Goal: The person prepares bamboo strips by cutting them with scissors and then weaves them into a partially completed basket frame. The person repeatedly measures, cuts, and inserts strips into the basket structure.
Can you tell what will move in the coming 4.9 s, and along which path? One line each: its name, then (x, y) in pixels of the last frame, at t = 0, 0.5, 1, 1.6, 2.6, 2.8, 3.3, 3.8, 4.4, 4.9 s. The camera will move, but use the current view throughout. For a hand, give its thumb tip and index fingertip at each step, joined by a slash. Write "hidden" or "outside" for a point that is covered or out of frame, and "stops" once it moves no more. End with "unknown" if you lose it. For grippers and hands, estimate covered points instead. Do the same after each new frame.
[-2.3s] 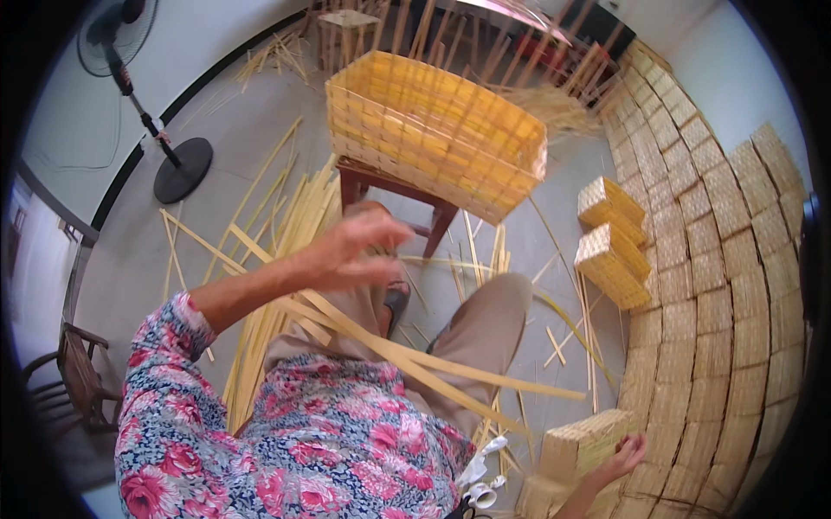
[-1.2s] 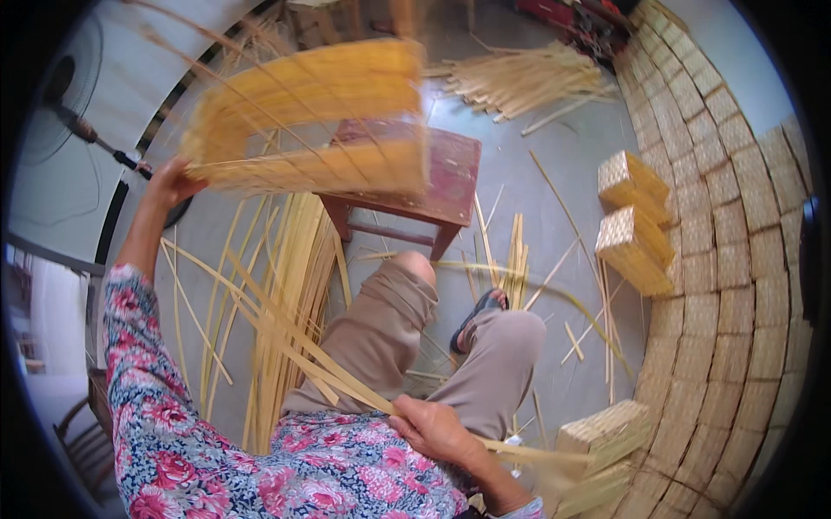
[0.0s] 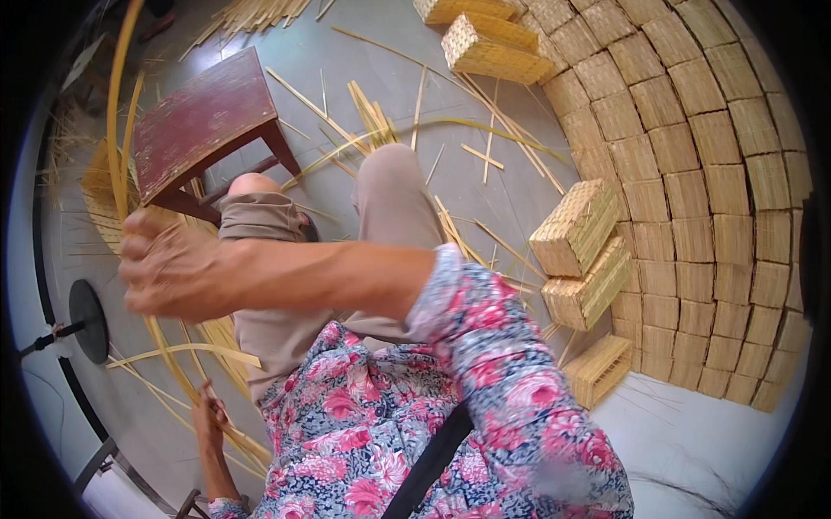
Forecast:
unfinished woven bamboo basket with upright spokes: (597, 371) (597, 371) (597, 371) (597, 371) (597, 371) (597, 371) (597, 371) (624, 373) (676, 211) outside
left hand: (206, 391)/(214, 386) (216, 361)/(202, 346) (218, 328)/(210, 314) (305, 298)/(304, 280) (458, 259)/(457, 247) (459, 259)/(456, 248) (465, 266)/(462, 255) (455, 267)/(455, 258) (232, 303)/(233, 294) (191, 258)/(180, 238)
right hand: (167, 295)/(162, 292) (555, 236)/(553, 226) (530, 350)/(529, 347) (544, 386)/(546, 387) (630, 406)/(624, 433) (641, 395)/(638, 424) (629, 399)/(623, 401) (696, 406)/(695, 406) unknown

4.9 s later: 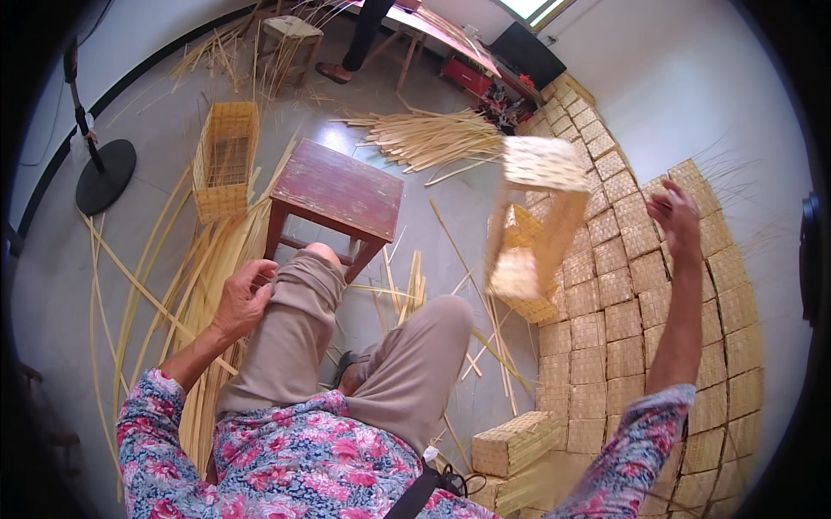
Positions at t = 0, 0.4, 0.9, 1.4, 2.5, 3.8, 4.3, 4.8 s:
unfinished woven bamboo basket with upright spokes: (535, 221) (427, 175) (413, 220) (419, 196) (408, 192) (384, 178) (360, 193) (360, 193)
left hand: (269, 289)/(275, 269) (321, 217)/(318, 163) (388, 189)/(420, 153) (386, 174)/(393, 164) (410, 214)/(390, 180) (354, 285)/(361, 272) (340, 278)/(351, 266) (335, 286)/(347, 277)
right hand: (669, 190)/(663, 182) (571, 109)/(555, 101) (468, 58)/(448, 58) (519, 102)/(498, 93) (482, 250)/(493, 230) (480, 247)/(481, 240) (480, 328)/(490, 314) (390, 410)/(387, 408)

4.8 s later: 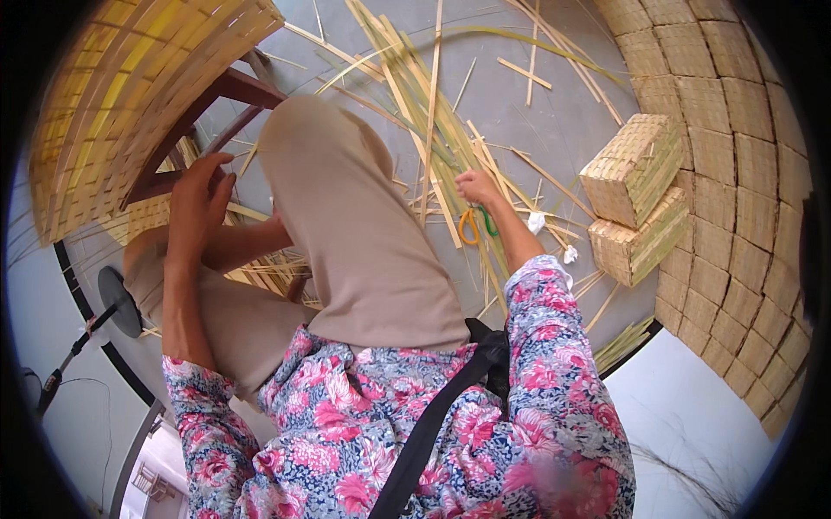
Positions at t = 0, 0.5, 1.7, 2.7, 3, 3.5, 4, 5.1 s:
bunch of short green bamboo strips: hidden hidden hidden (421, 146) (479, 97) (538, 92) (465, 60) (346, 96)
bundle of long yellow-green bamboo strips: (435, 123) (435, 123) (435, 123) (444, 156) (510, 138) (571, 164) (524, 153) (535, 179)
left hand: (227, 178)/(228, 156) (218, 209)/(220, 188) (236, 211)/(233, 183) (245, 203)/(246, 182) (257, 195)/(257, 177) (232, 158)/(232, 144) (434, 100)/(390, 57) (335, 58)/(351, 59)
right hand: (458, 185)/(454, 182) (460, 195)/(469, 176) (438, 206)/(453, 193) (444, 203)/(447, 206) (522, 183)/(513, 177) (576, 192)/(567, 168) (539, 216)/(529, 186) (547, 206)/(541, 192)

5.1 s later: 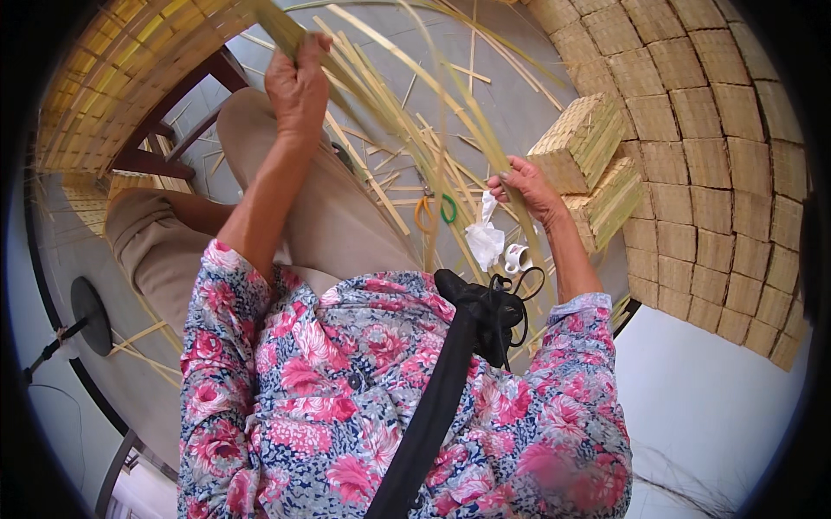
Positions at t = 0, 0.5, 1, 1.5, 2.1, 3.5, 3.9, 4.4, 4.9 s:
bunch of short green bamboo strips: (318, 67) (300, 99) (300, 105) (311, 113) (316, 117) (331, 127) (332, 122) (334, 148) (355, 173)
bundle of long yellow-green bamboo strips: (487, 143) (421, 147) (402, 143) (401, 146) (415, 149) (421, 158) (406, 158) (483, 111) (586, 90)
left hand: (313, 35)/(324, 38) (288, 73)/(299, 70) (299, 87)/(313, 86) (302, 88)/(316, 89) (311, 91)/(322, 97) (316, 85)/(329, 93) (321, 82)/(334, 90) (322, 99)/(306, 109) (331, 90)/(324, 82)
right hand: (503, 173)/(495, 164) (430, 179)/(430, 172) (415, 182)/(429, 168) (429, 179)/(433, 175) (443, 164)/(440, 165) (437, 189)/(440, 181) (430, 188)/(431, 181) (489, 145)/(496, 147) (632, 123)/(632, 120)

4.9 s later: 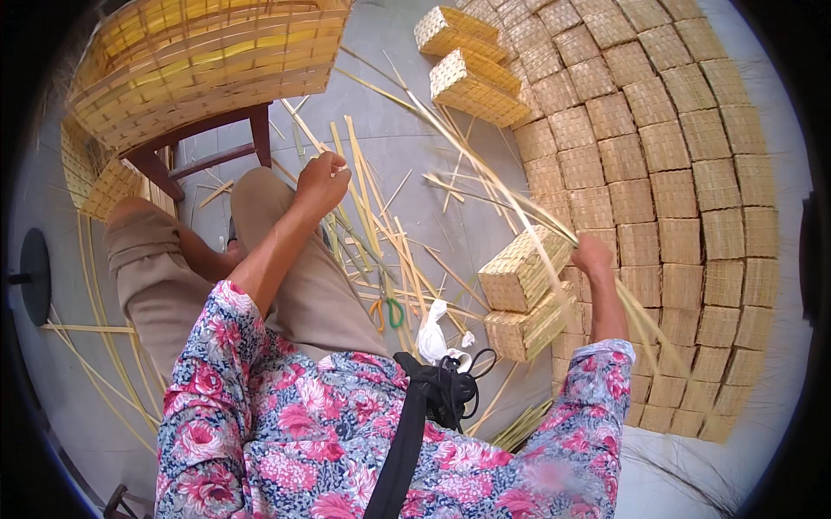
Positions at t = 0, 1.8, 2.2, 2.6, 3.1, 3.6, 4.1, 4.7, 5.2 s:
bundle of long yellow-green bamboo strips: (545, 221) (597, 28) (501, 11) (408, 78) (337, 98) (348, 125) (320, 154) (214, 182) (211, 211)
left hand: (345, 173)/(340, 163) (557, 68)/(552, 19) (454, 67)/(443, 29) (356, 141)/(353, 116) (310, 155)/(312, 150) (300, 186)/(300, 177) (300, 151)/(295, 147) (310, 194)/(297, 194) (367, 228)/(366, 215)

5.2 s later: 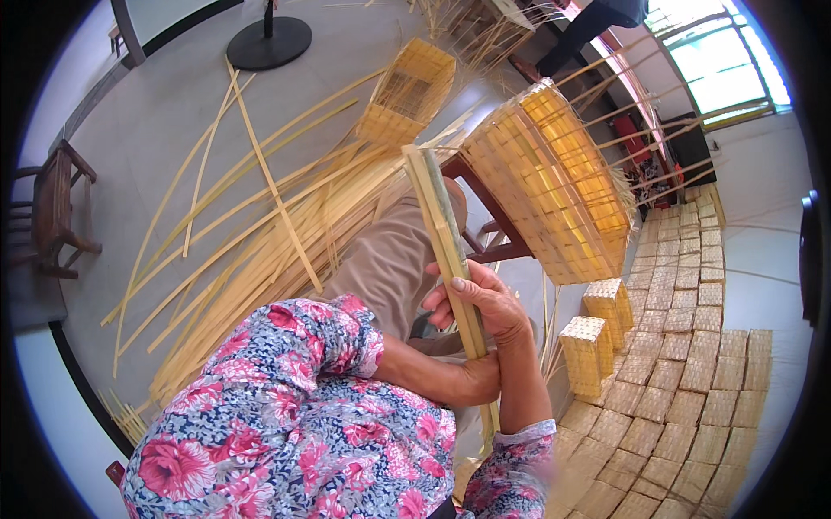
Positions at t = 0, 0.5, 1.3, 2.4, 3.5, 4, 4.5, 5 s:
bundle of long yellow-green bamboo strips: (454, 272) (449, 299) (446, 331) (427, 320) (427, 303) (417, 301) (414, 307) (421, 299)
left hand: (491, 380)/(497, 373) (414, 275)/(419, 221) (408, 291)/(426, 257) (392, 241)/(399, 250) (387, 244)/(398, 234) (379, 235)/(385, 230) (375, 247)/(374, 253) (383, 234)/(387, 234)
right hand: (462, 278)/(435, 272) (454, 333)/(436, 320) (450, 361)/(435, 348) (438, 358)/(420, 344) (436, 343)/(422, 334) (434, 344)/(417, 335) (431, 351)/(414, 344) (434, 346)/(419, 338)

